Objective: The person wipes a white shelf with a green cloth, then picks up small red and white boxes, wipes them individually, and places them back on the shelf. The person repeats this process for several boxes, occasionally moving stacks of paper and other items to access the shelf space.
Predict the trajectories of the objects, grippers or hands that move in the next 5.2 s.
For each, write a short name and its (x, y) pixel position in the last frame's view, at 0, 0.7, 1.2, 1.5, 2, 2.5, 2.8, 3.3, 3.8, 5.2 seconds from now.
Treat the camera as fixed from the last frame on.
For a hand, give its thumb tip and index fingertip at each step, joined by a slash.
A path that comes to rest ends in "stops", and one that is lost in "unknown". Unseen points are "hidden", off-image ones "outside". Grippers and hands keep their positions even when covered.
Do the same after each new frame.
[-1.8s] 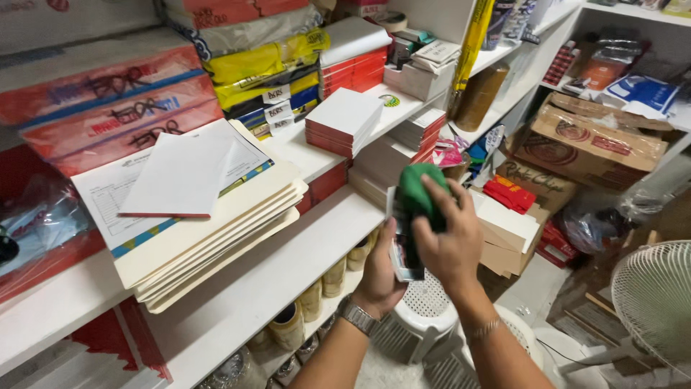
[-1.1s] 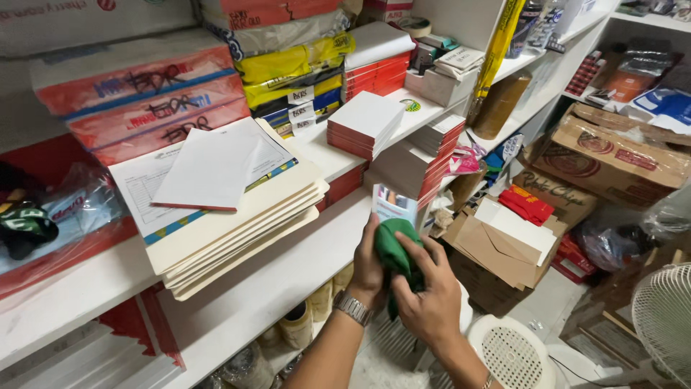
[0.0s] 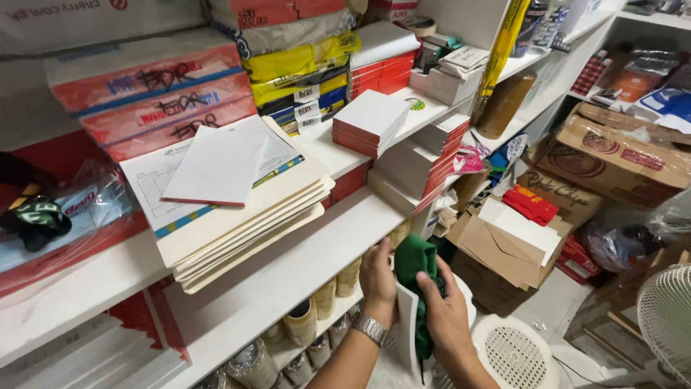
green cloth: (417, 279) (485, 260) (429, 221) (413, 217) (440, 211) (436, 262) (435, 273) (457, 310) (518, 339) (403, 226)
white notepad with red edge: (407, 322) (407, 247) (402, 248) (402, 258) (413, 256) (215, 121) (218, 156) (208, 161) stops
white notepad with red edge: (371, 112) (371, 112) (371, 112) (371, 112) (371, 112) (371, 112) (371, 112) (371, 112) (373, 103) (401, 212)
left hand: (385, 247)/(399, 257) (403, 272)/(401, 255) (409, 277)/(398, 237) (412, 283)/(410, 243) (396, 258)/(408, 230) (181, 128)/(176, 107) (178, 167)/(168, 147) (397, 133)/(360, 101) (396, 135)/(334, 90) (379, 214)/(392, 196)
right hand: (423, 281)/(428, 259) (472, 266)/(507, 246) (427, 241)/(439, 213) (414, 242)/(415, 210) (439, 224)/(445, 193) (437, 261)/(443, 237) (435, 273)/(441, 250) (459, 310)/(468, 284) (520, 357)/(521, 325) (405, 251)/(405, 221)

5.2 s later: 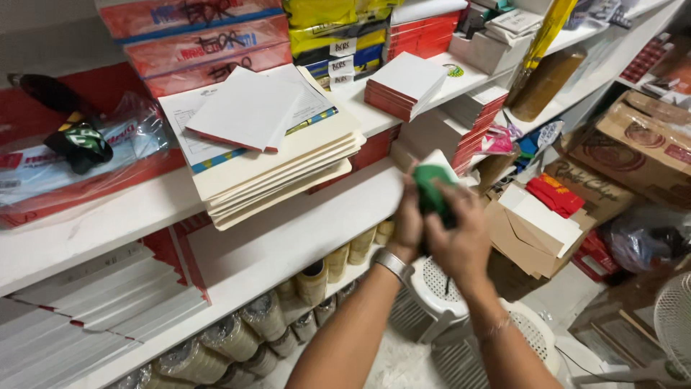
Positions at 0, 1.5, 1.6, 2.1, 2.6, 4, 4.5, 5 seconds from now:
green cloth: (433, 194) (465, 246) (461, 214) (453, 196) (466, 191) (451, 254) (482, 273) (470, 262)
white notepad with red edge: (434, 178) (439, 213) (425, 206) (431, 217) (450, 200) (246, 109) stops
left hand: (410, 180)/(424, 165) (420, 214)/(385, 188) (431, 217)/(398, 196) (436, 222)/(455, 205) (461, 217)/(459, 182) (450, 117)/(419, 85) (434, 111)/(392, 64) (411, 95)/(376, 67)
right hand: (433, 219)/(436, 190) (472, 216)/(454, 216) (462, 215)/(470, 195) (452, 212)/(468, 186) (455, 207)/(466, 197) (456, 258)/(464, 235) (489, 272)/(497, 253) (479, 262)/(483, 242)

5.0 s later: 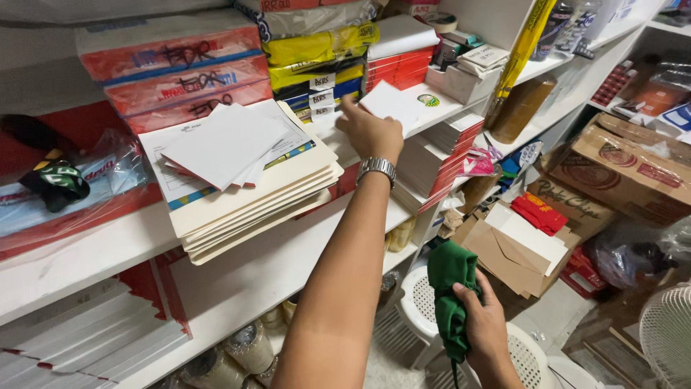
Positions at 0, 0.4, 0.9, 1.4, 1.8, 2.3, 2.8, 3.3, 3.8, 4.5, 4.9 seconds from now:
green cloth: (451, 292) (498, 231) (411, 245) (409, 246) (417, 236) (408, 245) (465, 257) (445, 242) (425, 243) (405, 268) (411, 283)
white notepad with red edge: (389, 107) (424, 149) (414, 209) (413, 212) (408, 210) (400, 210) (432, 229) (425, 220) (408, 213) (364, 131) (235, 111)
left hand: (387, 129)/(353, 104) (423, 159)/(424, 144) (392, 210)/(421, 206) (395, 210)/(416, 200) (396, 209)/(419, 203) (386, 215)/(393, 188) (407, 227)/(411, 195) (448, 245)/(416, 197) (406, 207)/(408, 185) (402, 160)/(357, 94) (275, 133)/(240, 100)
right hand: (459, 292)/(463, 271) (502, 236)/(517, 212) (405, 275)/(416, 237) (402, 274)/(412, 239) (414, 262)/(422, 228) (405, 274)/(410, 233) (467, 230)/(461, 224) (434, 241)/(451, 226) (416, 262)/(431, 234) (403, 272)/(408, 248) (414, 285)/(417, 262)

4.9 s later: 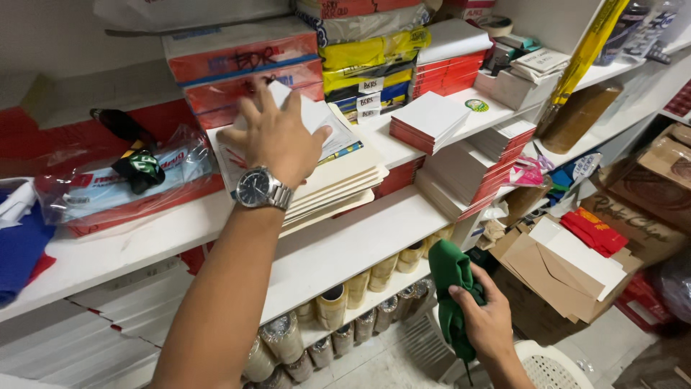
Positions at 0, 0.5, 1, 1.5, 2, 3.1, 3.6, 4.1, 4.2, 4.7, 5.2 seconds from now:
green cloth: (452, 292) (468, 302) (501, 320) (524, 247) (489, 206) (480, 226) (481, 300) (505, 260) (496, 255) (449, 240) (444, 240)
white notepad with red edge: (294, 113) (283, 145) stops
white notepad with red edge: (431, 115) (431, 115) (431, 115) (500, 111) (467, 201) (465, 211) (485, 233) (446, 214) (448, 218) (449, 221) (458, 224)
left hand: (329, 135)/(299, 103) (480, 160)/(451, 131) (450, 143)/(430, 123) (511, 139)/(468, 97) (464, 211)/(479, 192) (467, 234)/(470, 196) (485, 254)/(493, 226) (447, 235)/(421, 194) (448, 230)/(432, 196) (423, 220)/(437, 200) (410, 221)/(442, 206)
right hand: (456, 294)/(459, 271) (470, 305)/(474, 281) (504, 325)/(515, 304) (532, 249)/(547, 231) (486, 222)/(502, 197) (475, 247)/(493, 218) (487, 252)/(490, 242) (512, 256)/(524, 248) (499, 258)/(513, 247) (443, 264)/(451, 235) (436, 265)/(444, 235)

